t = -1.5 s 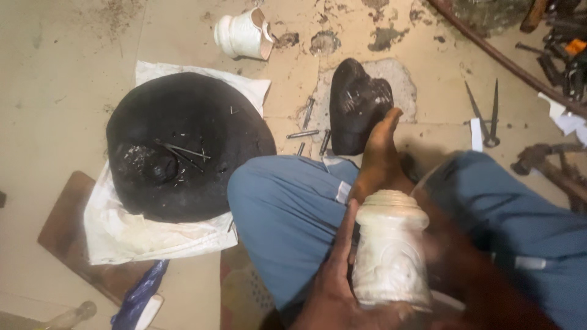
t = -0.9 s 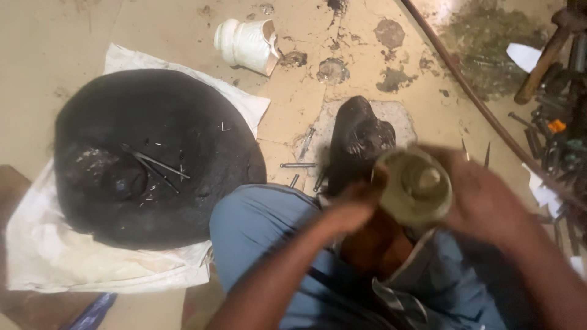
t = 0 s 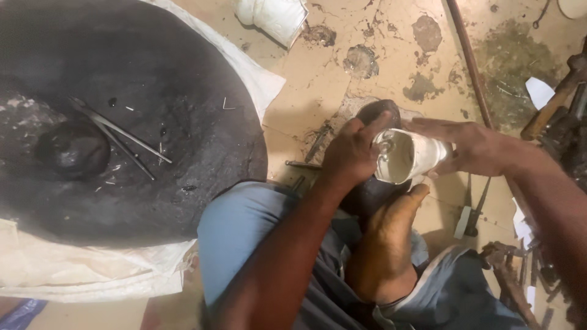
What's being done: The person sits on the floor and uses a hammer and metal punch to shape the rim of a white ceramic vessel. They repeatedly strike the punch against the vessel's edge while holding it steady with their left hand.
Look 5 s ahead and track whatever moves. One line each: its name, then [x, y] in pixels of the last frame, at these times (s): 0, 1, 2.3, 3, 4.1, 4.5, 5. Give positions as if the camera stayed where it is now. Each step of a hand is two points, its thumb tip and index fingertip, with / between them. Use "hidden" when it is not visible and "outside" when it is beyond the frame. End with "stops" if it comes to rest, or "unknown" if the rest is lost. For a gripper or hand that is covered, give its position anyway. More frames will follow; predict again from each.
white hollow embossed vessel: [410, 155] [411, 156] [422, 147] [418, 156] [416, 151] stops
short metal punch: [317, 143] [317, 143] [317, 143] [317, 143] [317, 143] [332, 138] [354, 130]
dark-handled hammer: hidden hidden hidden [375, 318] [375, 318] outside [405, 314]
left hand: [381, 146]/[382, 121] [372, 146]/[372, 142] [385, 130]/[386, 135] [393, 143]/[387, 139] [308, 131]/[304, 125] [344, 136]/[341, 140] [375, 146]/[374, 133]
right hand: [429, 171]/[403, 126] [429, 170]/[420, 129] [453, 161]/[486, 97] [462, 266]/[473, 233] [438, 321]/[432, 280] outside/[403, 308] outside/[401, 299]

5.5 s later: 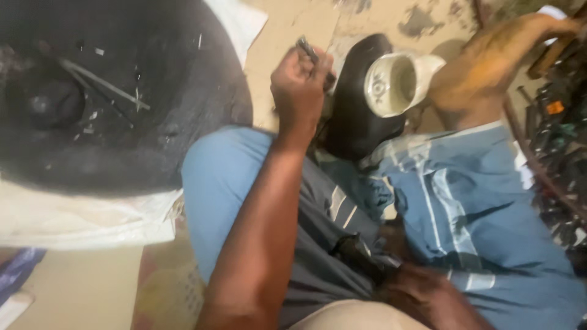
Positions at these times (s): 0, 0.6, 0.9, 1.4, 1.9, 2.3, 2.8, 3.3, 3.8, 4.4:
short metal punch: [312, 56] [385, 75] [391, 67] [391, 69] [391, 70] [391, 72] [386, 70] [379, 68] [386, 75] [391, 72]
dark-handled hammer: [367, 263] [468, 198] [448, 121] [425, 93] [417, 95] [445, 81] [419, 92] [519, 83] [473, 94] [444, 97]
left hand: [327, 55]/[323, 56] [389, 83]/[389, 65] [384, 80]/[391, 66] [381, 75]/[389, 71] [380, 76]/[383, 76] [378, 78]/[385, 71] [382, 73]/[384, 67] [377, 76]/[384, 67] [382, 80]/[390, 67] [385, 80]/[386, 76]
right hand: [392, 281]/[385, 267] [481, 267]/[483, 225] [464, 183]/[473, 134] [450, 163]/[444, 118] [446, 165]/[437, 120] [440, 151]/[441, 108] [438, 157]/[436, 108] [496, 166]/[516, 125] [476, 170]/[486, 134] [452, 166]/[454, 125]

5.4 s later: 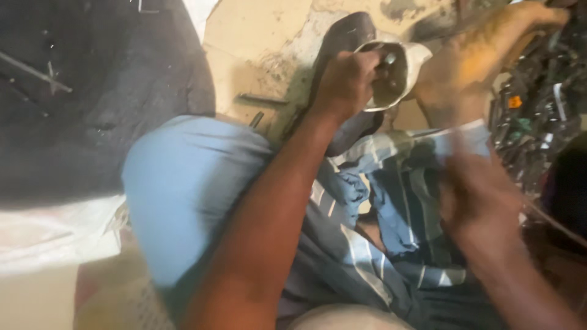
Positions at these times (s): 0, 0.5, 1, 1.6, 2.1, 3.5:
dark-handled hammer: [456, 92] [486, 69] [502, 60] [462, 78] [500, 68] [417, 102]
left hand: [375, 81]/[380, 72] [374, 87]/[378, 73] [377, 79]/[378, 71] [372, 80]/[384, 75] [374, 86]/[376, 85] [375, 80]/[383, 72]
right hand: [453, 180]/[463, 141] [461, 172]/[477, 122] [464, 165]/[468, 127] [460, 176]/[474, 136] [462, 182]/[487, 133] [441, 194]/[448, 146]

